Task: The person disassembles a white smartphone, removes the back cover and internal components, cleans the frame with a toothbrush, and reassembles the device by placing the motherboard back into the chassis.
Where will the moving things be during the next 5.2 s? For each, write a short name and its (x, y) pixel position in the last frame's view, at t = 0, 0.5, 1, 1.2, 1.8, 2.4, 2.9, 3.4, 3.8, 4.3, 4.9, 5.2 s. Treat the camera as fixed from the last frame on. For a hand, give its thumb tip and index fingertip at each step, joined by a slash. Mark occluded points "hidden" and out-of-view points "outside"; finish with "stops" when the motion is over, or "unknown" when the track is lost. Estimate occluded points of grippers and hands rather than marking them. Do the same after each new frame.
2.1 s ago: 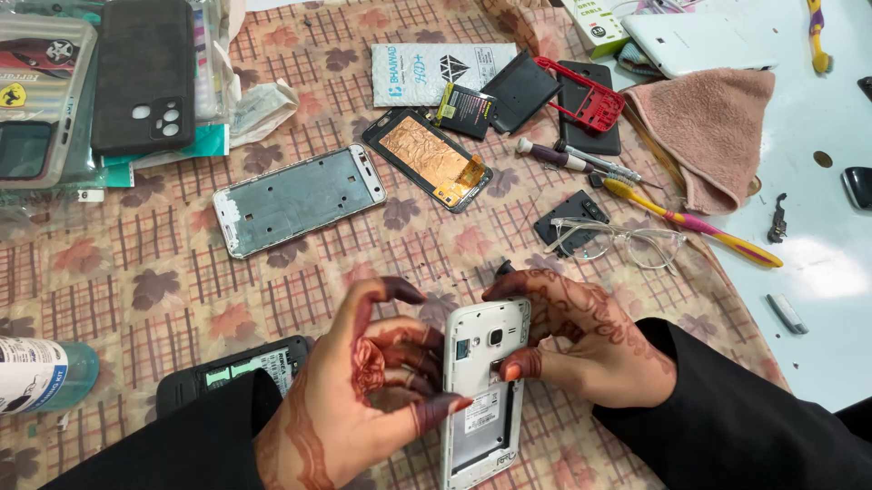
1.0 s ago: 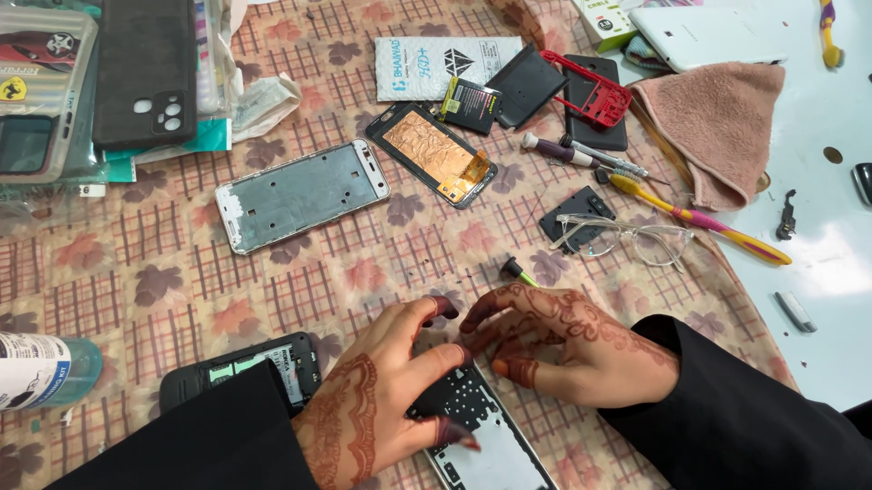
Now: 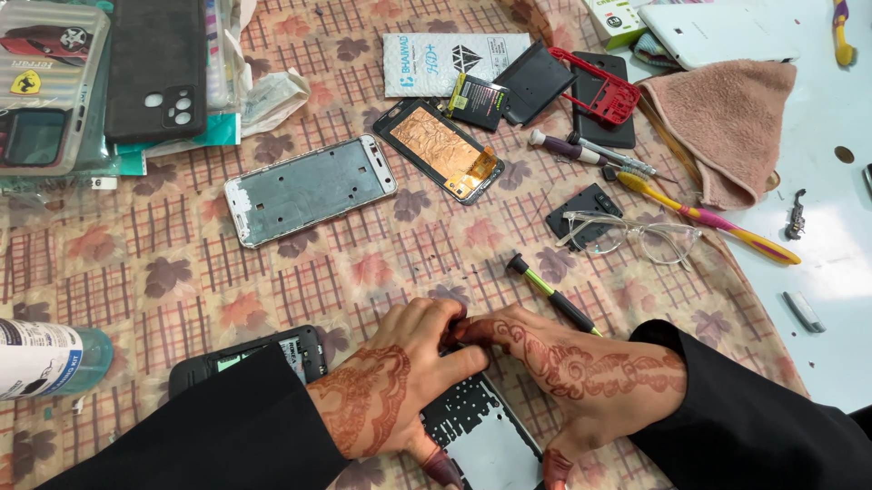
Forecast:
white smartphone chassis: (480, 436) (476, 432) (484, 449) (489, 435) (489, 351) (490, 355) (485, 368) (483, 380) (480, 365) (464, 389) (449, 378) (465, 399)
black and green screwdriver: (561, 302) (561, 302) (561, 302) (561, 302) (561, 302) (561, 302) (561, 302) (561, 302) (561, 302) (576, 302) (582, 245) (575, 282)
left hand: (448, 489)/(480, 356) (440, 487)/(449, 341) (462, 436)/(433, 328) (463, 390)/(459, 353) (408, 320)/(424, 303) (413, 318)/(430, 302) (427, 306)/(444, 312) (424, 313)/(442, 324) (427, 304)/(441, 322) (444, 416)/(482, 292) (448, 392)/(462, 276) (457, 419)/(474, 292)
right hand: outside/(463, 334) (531, 474)/(467, 323) (507, 424)/(481, 366) (525, 437)/(521, 411) (513, 334)/(487, 300) (514, 336)/(483, 306) (508, 353)/(479, 318) (502, 362)/(472, 326) (511, 347)/(478, 316) (518, 348)/(520, 301) (569, 265)/(597, 207) (624, 272)/(688, 248)

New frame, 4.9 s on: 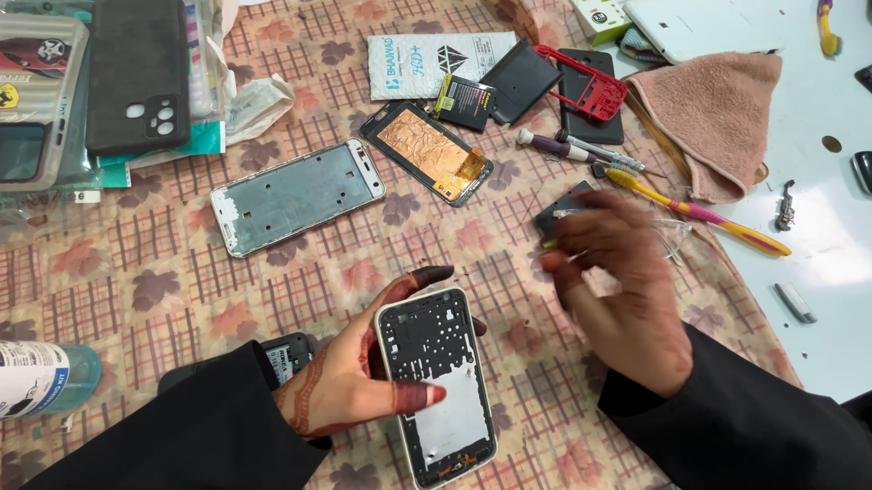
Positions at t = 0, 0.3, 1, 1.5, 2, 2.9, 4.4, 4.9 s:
white smartphone chassis: (436, 381) (453, 402) (446, 423) (447, 427) (452, 429) (419, 414) (433, 411) (425, 388)
black and green screwdriver: (556, 245) (551, 282) (510, 302) (489, 285) (475, 289) (554, 329) (500, 257) (522, 237)
left hand: (434, 395)/(447, 277) (443, 423)/(460, 293) (449, 442)/(475, 329) (471, 475)/(485, 384) (444, 468)/(489, 359) (385, 341)/(493, 326) (419, 368)/(459, 289) (423, 347)/(427, 294)
right hand: (553, 264)/(577, 205) (607, 269)/(668, 243) (552, 287)/(592, 231) (526, 230)/(532, 208) (498, 221)/(495, 204) (670, 315)/(572, 288) (536, 201)/(546, 190) (562, 197)/(588, 163)

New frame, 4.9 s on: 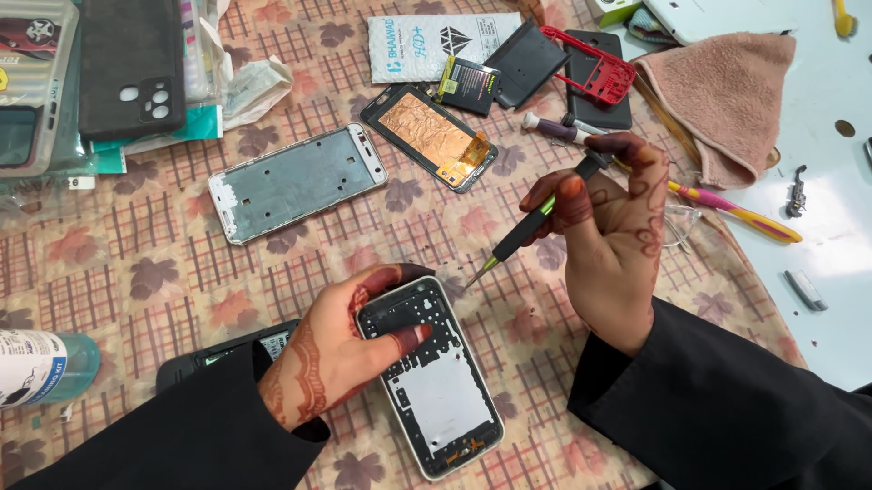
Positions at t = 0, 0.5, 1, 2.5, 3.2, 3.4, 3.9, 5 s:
white smartphone chassis: (431, 378) (440, 381) (445, 387) (447, 367) (446, 371) (445, 368) (446, 369) (435, 335)
black and green screwdriver: (531, 225) (491, 257) (488, 247) (480, 284) (479, 279) (479, 274) (499, 267) (518, 247)
left hand: (428, 337)/(432, 284) (437, 456)/(398, 284) (452, 454)/(397, 288) (447, 426)/(400, 327) (391, 442)/(379, 344) (393, 440)/(379, 334) (397, 440)/(392, 330) (426, 432)/(383, 303)
right hand: (573, 183)/(599, 148) (513, 243)/(524, 202) (525, 203)/(517, 191) (507, 255)/(510, 244) (508, 228)/(503, 231) (506, 221)/(501, 223) (540, 227)/(527, 206) (542, 190)/(534, 186)

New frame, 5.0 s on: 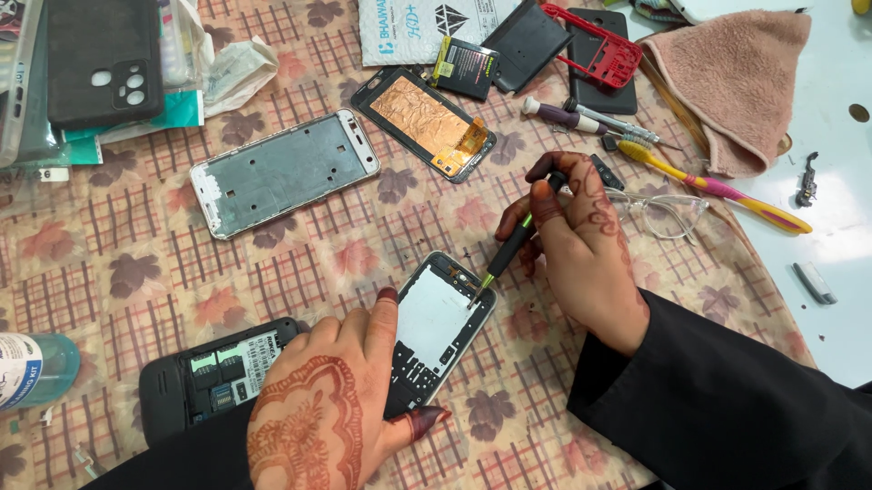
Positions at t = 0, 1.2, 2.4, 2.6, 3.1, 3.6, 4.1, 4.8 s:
white smartphone chassis: (429, 333) (424, 348) (489, 392) (470, 398) (435, 337) (414, 365) (418, 359) (434, 359)
black and green screwdriver: (515, 242) (514, 239) (485, 255) (468, 271) (545, 223) (496, 310) (470, 404) (558, 196)
left hand: (420, 433)/(375, 300) (441, 463)/(378, 276) (460, 437)/(509, 362) (467, 426)/(517, 380) (419, 367)/(413, 293) (398, 440)/(379, 282) (401, 453)/(394, 295) (431, 448)/(412, 303)
right hand: (541, 182)/(532, 178) (538, 185)/(528, 178) (510, 204)/(499, 194) (501, 220)/(494, 209) (602, 163)/(580, 154) (533, 314)/(533, 274) (521, 469)/(549, 449) (544, 205)/(542, 186)

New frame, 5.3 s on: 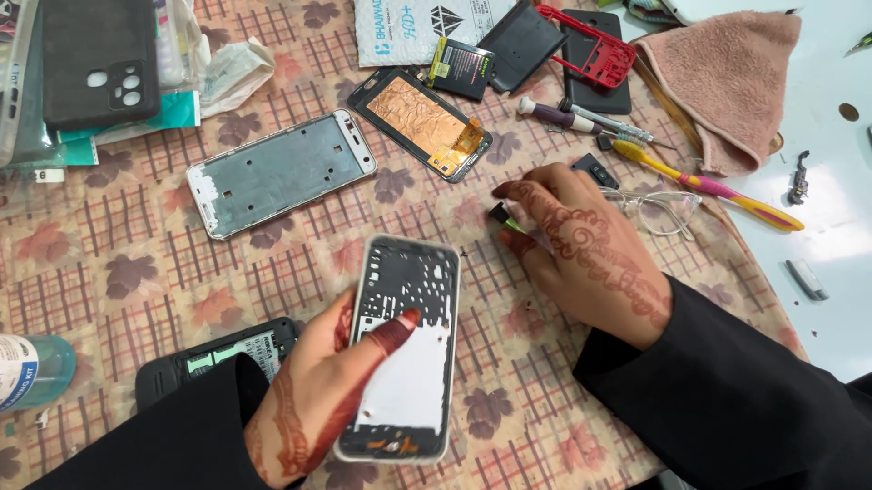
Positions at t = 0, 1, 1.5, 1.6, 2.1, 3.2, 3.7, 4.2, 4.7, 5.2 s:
white smartphone chassis: (401, 350) (434, 361) (432, 356) (454, 327) (420, 340) stops
black and green screwdriver: (520, 227) hidden hidden (494, 239) stops
left hand: (408, 327)/(404, 305) (402, 421)/(417, 316) (386, 378)/(411, 317) (405, 362)/(415, 332) (408, 396)/(406, 292) (420, 387)/(404, 279) (419, 382)/(403, 280) (407, 381)/(403, 279) stops
right hand: (514, 241)/(497, 192) (492, 261)/(476, 237) (508, 248)/(486, 233) (501, 253)/(484, 235) (475, 281)/(465, 255) (494, 301)/(464, 276) (497, 317)/(465, 276) (493, 319)/(466, 276) (500, 324)/(459, 280) (495, 309)/(460, 277)

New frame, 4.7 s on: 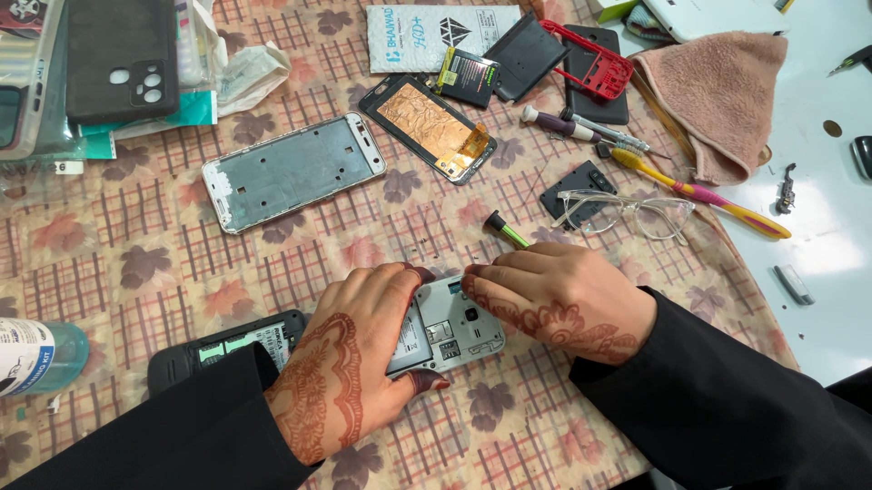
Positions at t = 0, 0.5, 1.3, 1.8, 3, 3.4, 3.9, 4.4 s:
left hand: (418, 377)/(414, 276) (418, 379)/(416, 279) (414, 380)/(415, 277) (432, 380)/(416, 274) stops
right hand: (508, 323)/(469, 278) (504, 308)/(470, 275) (501, 309)/(478, 276) (504, 318)/(470, 264) (518, 278)/(480, 269) (522, 279)/(481, 270) (507, 292)/(479, 272) (501, 293)/(478, 272)

